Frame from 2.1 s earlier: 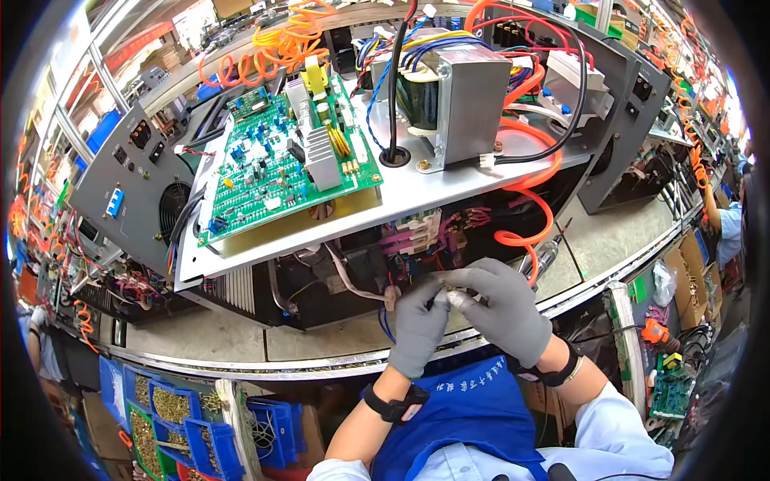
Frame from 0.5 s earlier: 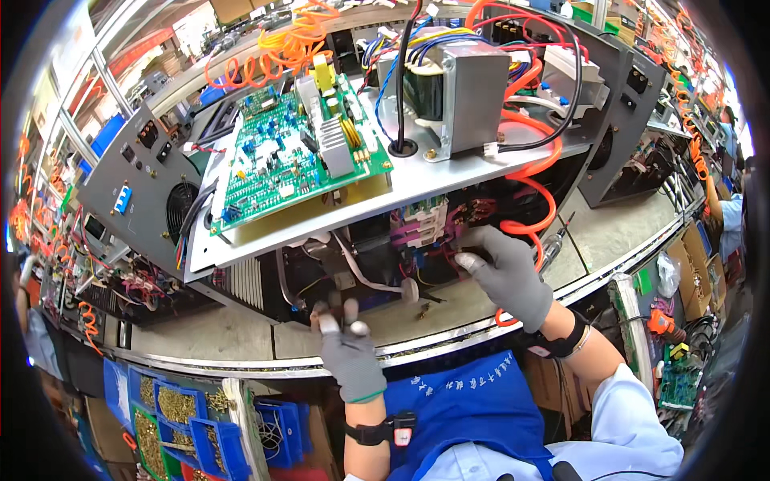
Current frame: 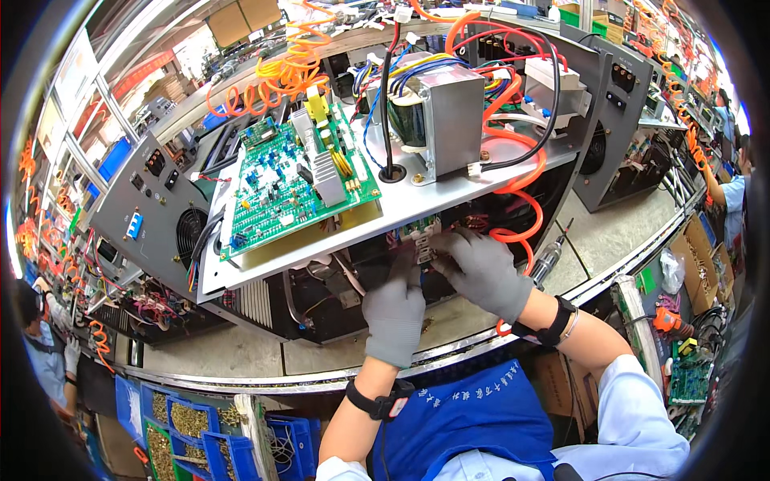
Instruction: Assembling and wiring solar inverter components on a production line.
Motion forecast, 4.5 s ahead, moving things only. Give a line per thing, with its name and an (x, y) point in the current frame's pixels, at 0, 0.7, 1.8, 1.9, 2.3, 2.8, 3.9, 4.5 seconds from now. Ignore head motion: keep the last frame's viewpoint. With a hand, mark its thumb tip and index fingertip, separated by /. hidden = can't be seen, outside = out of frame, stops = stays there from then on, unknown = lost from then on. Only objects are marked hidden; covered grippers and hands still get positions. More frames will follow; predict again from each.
silver pneumatic screwdriver: (546, 263) (546, 263) (546, 263) (546, 263) (546, 263) (546, 263) (585, 355) (508, 349)
orange coiled air hose: (517, 192) (517, 192) (517, 192) (517, 192) (517, 192) (517, 192) (640, 165) (583, 212)
purple wire bundle: (413, 243) (411, 245) (411, 250) (405, 256) (404, 260) (399, 267) (408, 252) (405, 254)
left hand: (415, 271)/(411, 245) (412, 281)/(414, 259) (409, 256)/(427, 262) (415, 253)/(434, 264) (416, 250)/(437, 267) (410, 255)/(419, 254) (415, 247)/(431, 261) (412, 244)/(424, 262)
right hand: (437, 264)/(434, 247) (431, 257)/(435, 239) (434, 254)/(441, 250) (434, 255)/(442, 251) (434, 254)/(428, 240) (517, 288)/(518, 252) (590, 395)/(564, 349) (514, 397)/(495, 329)

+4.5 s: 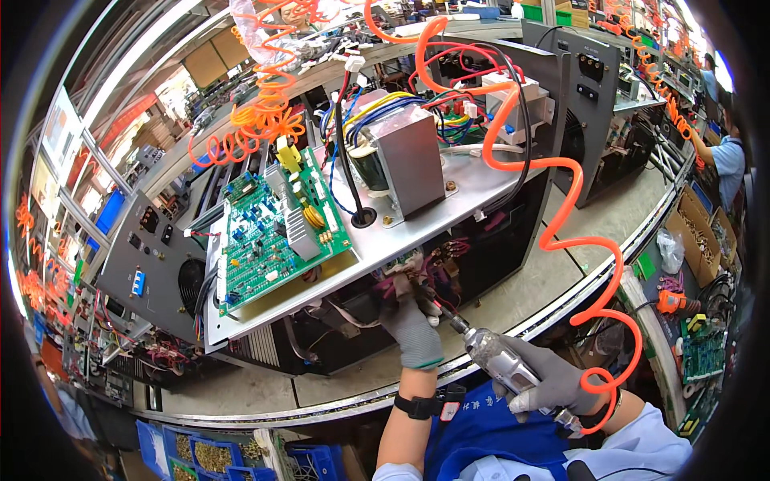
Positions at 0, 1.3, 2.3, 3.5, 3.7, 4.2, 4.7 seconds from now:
silver pneumatic screwdriver: (503, 363) (475, 380) (538, 370) (528, 389) (533, 390) (541, 386) (528, 388)
orange coiled air hose: (559, 222) (535, 238) (584, 234) (592, 232) (586, 245) (575, 253) (571, 255)
left hand: (400, 272)/(414, 288) (372, 330)/(403, 276) (414, 357)/(407, 345) (432, 346)/(437, 349) (439, 346)/(445, 349) (450, 328)/(460, 341) (439, 324)/(452, 332)
right hand: (512, 408)/(489, 345) (470, 409)/(461, 366) (556, 399)/(515, 362) (555, 409)/(512, 395) (555, 412)/(515, 392) (558, 414)/(522, 386) (534, 423)/(518, 376)

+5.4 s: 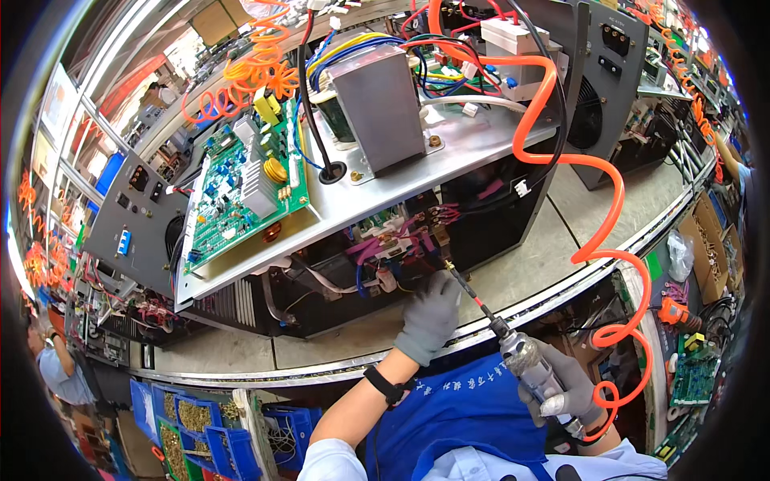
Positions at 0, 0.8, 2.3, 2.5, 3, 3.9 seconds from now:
silver pneumatic screwdriver: (529, 368) (494, 357) (411, 367) (415, 369) (452, 370) (455, 364)
orange coiled air hose: (608, 222) (575, 217) (450, 248) (448, 246) (488, 234) (503, 237)
left hand: (456, 291)/(453, 284) (411, 267)/(415, 263) (348, 264)/(409, 243) (342, 265)/(407, 245) unknown
right hand: (542, 413)/(519, 347) (510, 392)/(479, 346) (385, 393)/(400, 360) (391, 389)/(403, 358) (438, 378)/(433, 346) (441, 385)/(440, 346)

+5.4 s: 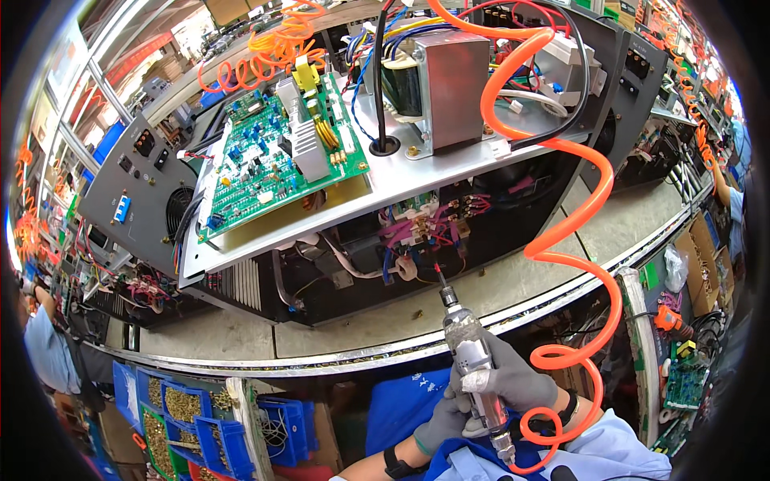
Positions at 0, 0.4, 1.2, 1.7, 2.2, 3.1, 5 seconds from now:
silver pneumatic screwdriver: (470, 355) (478, 353) (515, 373) (527, 380) (509, 368) (547, 362) (520, 367)
orange coiled air hose: (559, 231) (556, 229) (637, 233) (629, 243) (622, 237) (632, 238) (611, 233)
thin red wire with ring terminal: hidden hidden (448, 254) (451, 261) (441, 260) (454, 268) (435, 250)
left hand: (456, 397)/(481, 388) (465, 388)/(478, 383) (447, 271)/(449, 259) (442, 285)/(441, 271) (436, 290)/(432, 274) (455, 313)/(448, 299) (431, 267)/(433, 255)
right hand: (460, 384)/(451, 346) (466, 386)/(459, 340) (505, 415)/(503, 353) (520, 420)/(512, 367) (508, 410)/(492, 356) (558, 392)/(525, 371) (544, 408)/(500, 377)

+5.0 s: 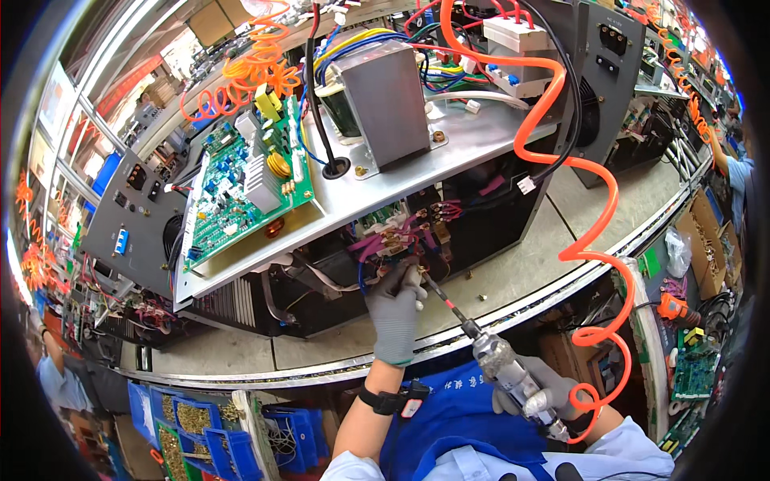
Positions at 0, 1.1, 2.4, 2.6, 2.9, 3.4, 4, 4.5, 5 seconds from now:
silver pneumatic screwdriver: (507, 372) (472, 361) (462, 364) (468, 349) (502, 385) (462, 393) (465, 396) (493, 391) (494, 385)
orange coiled air hose: (598, 226) (568, 222) (549, 218) (533, 204) (575, 240) (588, 200) (574, 230) (596, 237) (600, 234)
left hand: (414, 274)/(416, 262) (402, 259)/(407, 249) (442, 284)/(431, 254) (385, 246)/(413, 232) (290, 396)/(279, 385) (232, 480)/(228, 477) (252, 410)/(253, 394) (386, 310)/(406, 315) (394, 303)/(407, 306)
right hand: (531, 414)/(489, 381) (478, 389)/(451, 364) (454, 385)/(452, 362) (469, 364)/(460, 341) (514, 395)/(488, 374) (482, 417)/(444, 394) (488, 425)/(454, 405) (508, 427)/(480, 401) (505, 422)/(478, 394)

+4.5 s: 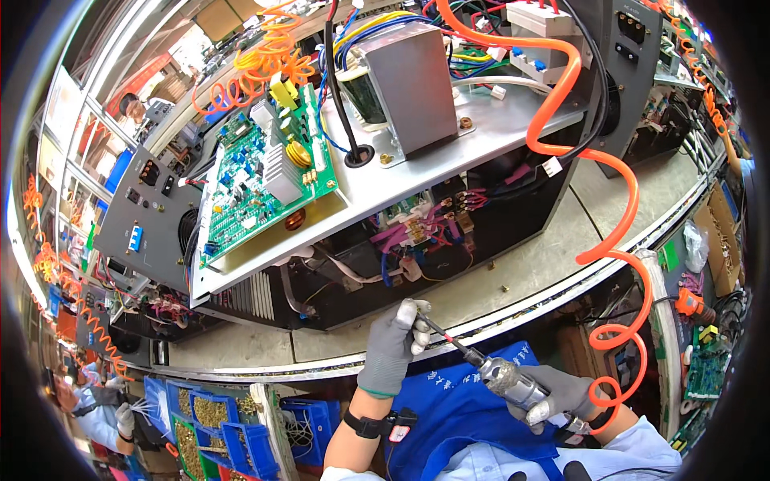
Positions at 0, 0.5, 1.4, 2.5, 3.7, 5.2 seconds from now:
silver pneumatic screwdriver: (515, 385) (515, 379) (508, 363) (491, 363) (505, 343) (568, 373)
orange coiled air hose: (620, 228) (624, 226) (593, 241) (568, 246) (588, 218) (619, 231)
left hand: (409, 302)/(428, 307) (416, 295)/(430, 297) (421, 276)/(422, 273) (431, 275)/(423, 272) (425, 271)/(407, 248) (428, 329)/(408, 300)
right hand: (529, 423)/(501, 395) (526, 417)/(500, 388) (509, 397)/(492, 372) (483, 398)/(477, 371) (521, 347)/(476, 350) (570, 381)/(553, 361)

